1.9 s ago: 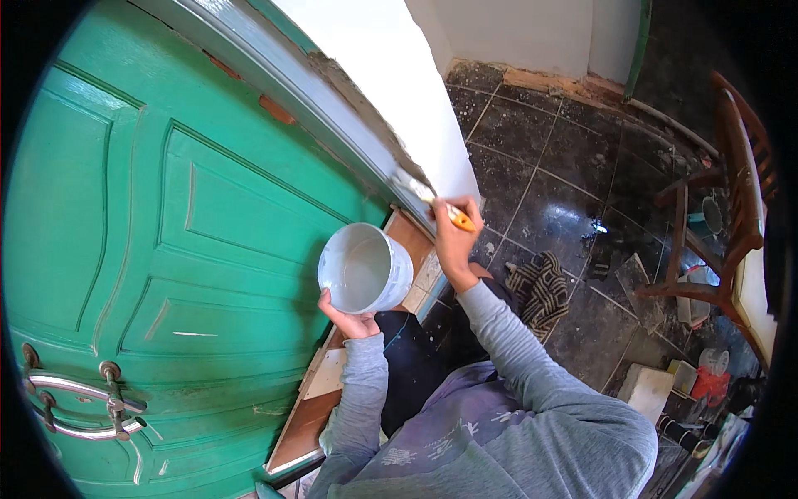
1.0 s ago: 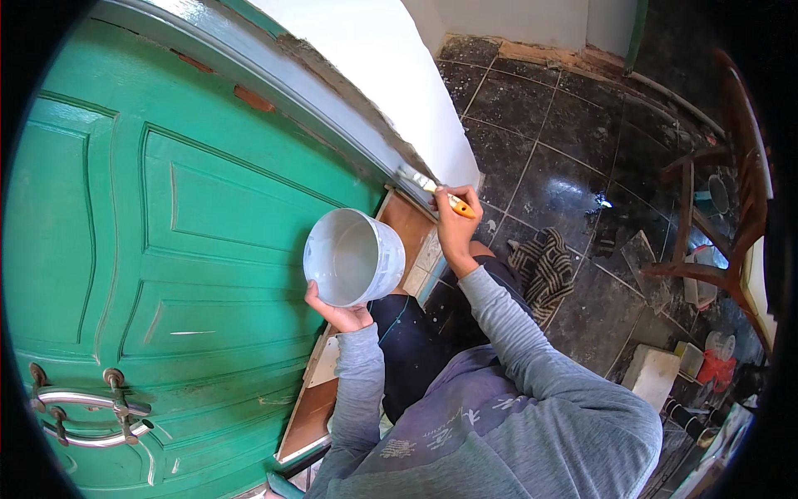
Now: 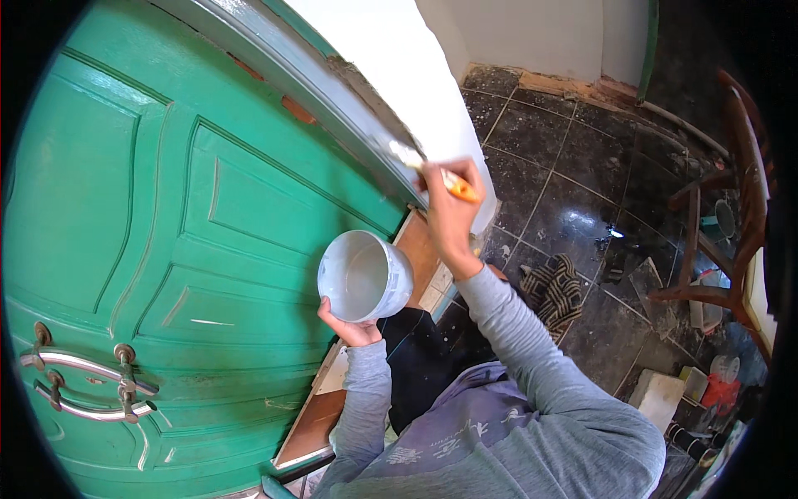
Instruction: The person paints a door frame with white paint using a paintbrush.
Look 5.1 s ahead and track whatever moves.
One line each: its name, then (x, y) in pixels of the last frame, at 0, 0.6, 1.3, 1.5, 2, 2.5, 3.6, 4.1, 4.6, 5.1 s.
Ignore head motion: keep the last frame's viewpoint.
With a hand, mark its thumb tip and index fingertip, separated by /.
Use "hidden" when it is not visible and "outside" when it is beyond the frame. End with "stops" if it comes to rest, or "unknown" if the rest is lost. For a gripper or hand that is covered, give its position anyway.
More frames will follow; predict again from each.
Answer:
white plastic paint tub: (364, 276) (366, 276) (368, 276) (369, 274) (368, 277) (369, 280) (366, 281) (364, 286) (426, 280) (474, 298)
orange-handled paintbrush: (431, 172) (355, 73) (380, 111) (333, 47) (372, 107) (398, 157) (435, 182) (456, 226) (524, 228) (476, 307)
left hand: (321, 298)/(334, 276) (322, 299)/(337, 276) (325, 298)/(341, 277) (326, 298)/(342, 277) (325, 299)/(343, 278) (329, 305)/(344, 283) (321, 304)/(336, 283) (318, 305)/(332, 282) (381, 299)/(398, 284) (435, 306)/(444, 291)
right hand: (428, 162)/(435, 170) (361, 81)/(372, 90) (374, 104)/(388, 113) (341, 51)/(353, 58) (369, 104)/(380, 113) (395, 148)/(404, 152) (439, 185)/(444, 191) (457, 225)/(461, 230) (553, 218)/(546, 226) (473, 315)/(472, 300)

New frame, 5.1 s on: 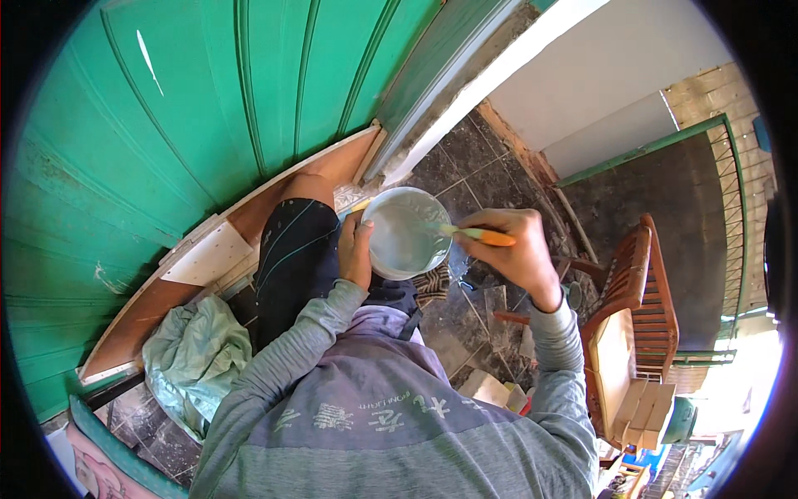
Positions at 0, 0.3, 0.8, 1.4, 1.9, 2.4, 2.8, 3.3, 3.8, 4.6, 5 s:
white plastic paint tub: (405, 233) (396, 241) (393, 219) (372, 203) (368, 192) (374, 178) (378, 198) (395, 192) (384, 184) (379, 175) (357, 183)
orange-handled paintbrush: (469, 233) (416, 245) (441, 214) (451, 206) (430, 199) (434, 174) (478, 196) (495, 178) (480, 191) (460, 181) (428, 182)
left hand: (366, 222)/(371, 213) (360, 231)/(364, 222) (351, 203)/(358, 197) (329, 192)/(339, 189) (318, 148)/(327, 141) (317, 107)/(332, 105) (332, 178)/(349, 181) (350, 172)/(363, 172) (339, 166)/(353, 166) (339, 156)/(348, 152) (321, 174)/(327, 166)
right hand: (463, 239)/(467, 226) (424, 252)/(424, 240) (441, 218)/(445, 205) (466, 185)/(461, 196) (425, 209)/(426, 193) (423, 187)/(429, 173) (490, 189)/(479, 199) (518, 172)/(509, 184) (485, 189)/(488, 188) (463, 178)/(466, 181) (433, 179)/(436, 182)

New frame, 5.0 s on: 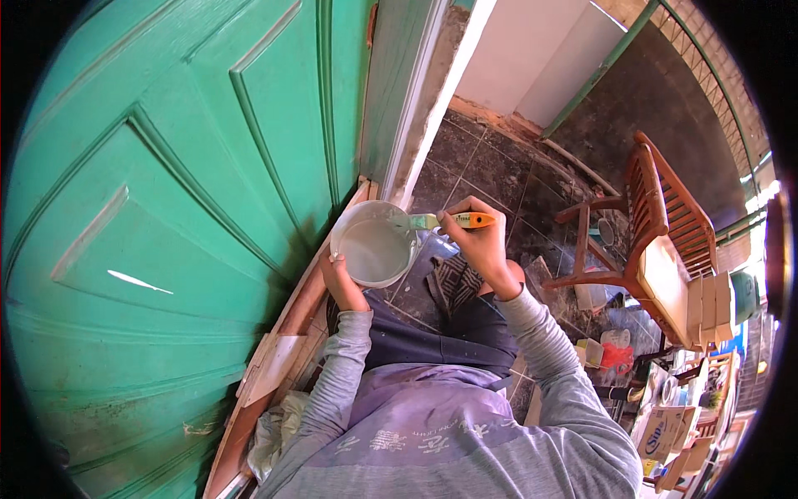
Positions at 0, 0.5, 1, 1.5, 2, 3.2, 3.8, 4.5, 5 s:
white plastic paint tub: (374, 245) (365, 248) (366, 240) (365, 237) (365, 236) (364, 238) (362, 241) (368, 257) (370, 263)
orange-handled paintbrush: (440, 221) (424, 233) (425, 234) (429, 238) (425, 244) (429, 248) (430, 245) (393, 190) (398, 182)
left hand: (339, 254)/(339, 241) (334, 260)/(328, 249) (335, 253)/(334, 244) (334, 250)/(333, 240) (335, 249)/(335, 240) (337, 254)/(332, 243) (336, 258)/(332, 245) (339, 273)/(335, 262) (342, 279)/(336, 266)
right hand: (442, 216)/(446, 216) (426, 228)/(429, 231) (432, 236)/(433, 234) (429, 244)/(433, 239) (427, 248)/(431, 244) (433, 249)/(436, 250) (435, 247)/(438, 249) (397, 197)/(399, 191) (399, 188)/(405, 184)

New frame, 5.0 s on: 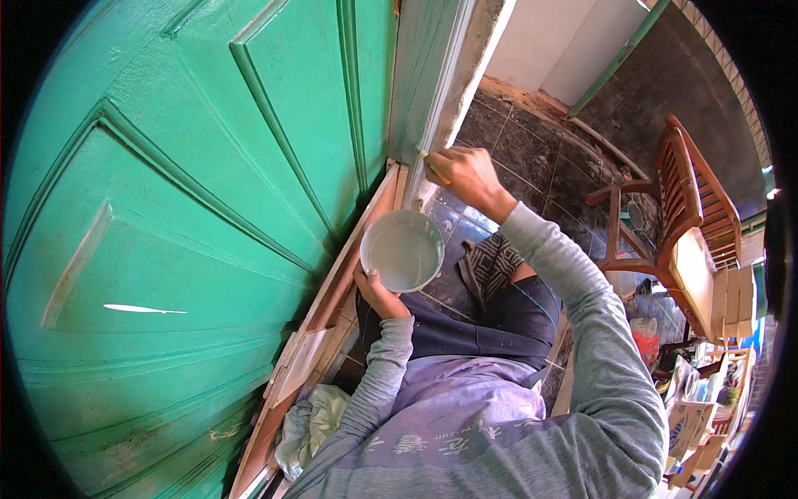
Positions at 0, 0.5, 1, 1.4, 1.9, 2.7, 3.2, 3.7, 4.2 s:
white plastic paint tub: (401, 251) (402, 250) (402, 260) (403, 261) (405, 258) (416, 263) stops
orange-handled paintbrush: (431, 165) (450, 140) (422, 171) (425, 151) (420, 173) (427, 163) (452, 98) (470, 55) (416, 121)
left hand: (371, 269)/(364, 255) (371, 270)/(364, 254) (370, 280)/(364, 264) (371, 280)/(364, 265) (372, 279)/(367, 263) (381, 280)/(376, 263) stops
right hand: (433, 172)/(439, 167) (450, 147)/(453, 142) (427, 177)/(421, 169) (427, 160)/(432, 154) (422, 178)/(425, 173) (429, 180)/(423, 169) (456, 116)/(453, 106) (465, 57)/(468, 51) (430, 135)/(424, 133)

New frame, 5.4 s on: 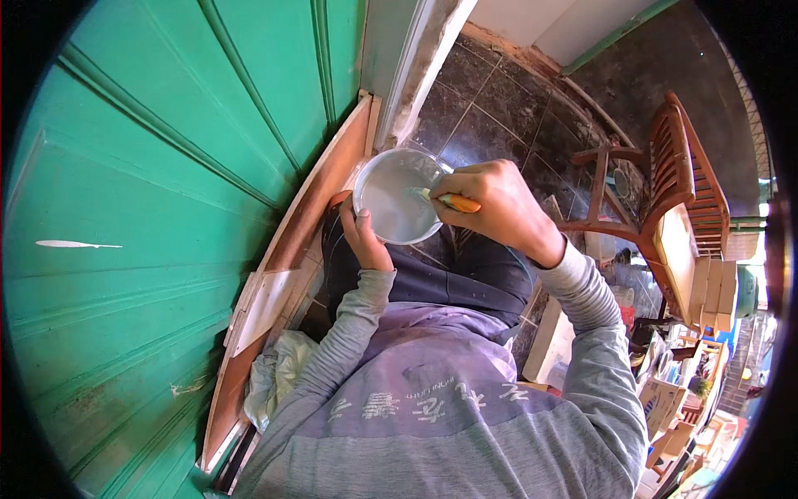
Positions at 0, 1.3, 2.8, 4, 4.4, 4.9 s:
white plastic paint tub: (403, 196) (396, 186) (360, 174) (346, 175) (356, 190) (354, 193)
orange-handled paintbrush: (445, 200) (481, 195) (450, 173) (408, 93) (396, 57) (407, 56)
left hand: (360, 211)/(356, 192) (359, 201)/(354, 187) (326, 194)/(322, 181) (309, 200)/(307, 187) (321, 212)/(320, 199) (322, 219)/(316, 204)
right hand: (446, 207)/(443, 195) (488, 193)/(486, 193) (453, 175)/(452, 175) (412, 90)/(415, 83) (397, 61)/(397, 53) (402, 61)/(411, 55)

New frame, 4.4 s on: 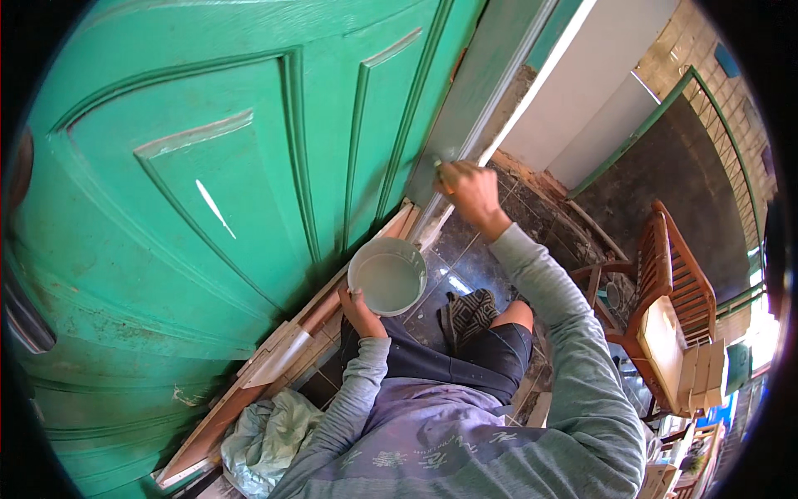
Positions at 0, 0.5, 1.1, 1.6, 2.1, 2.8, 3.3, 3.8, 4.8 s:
white plastic paint tub: (387, 277) (384, 279) (397, 279) (400, 282) (402, 283) (407, 283) (412, 283) (422, 283) (428, 284)
orange-handled paintbrush: (441, 175) (451, 177) (440, 185) (438, 192) (497, 86) (475, 127) (459, 140) (506, 267) (505, 286)
left hand: (354, 287)/(353, 278) (353, 293)/(349, 281) (364, 289)/(361, 276) (367, 293)/(363, 280) (368, 294)/(362, 277) (373, 292)/(369, 278) (378, 292)/(372, 277) (389, 286)/(387, 272) (397, 275)/(403, 268)
right hand: (441, 178)/(443, 171) (447, 179)/(455, 176) (440, 189)/(445, 186) (437, 202)/(435, 197) (494, 107)/(490, 99) (470, 153)/(474, 142) (455, 163)/(453, 152) (508, 267)/(509, 264) (501, 292)/(517, 275)

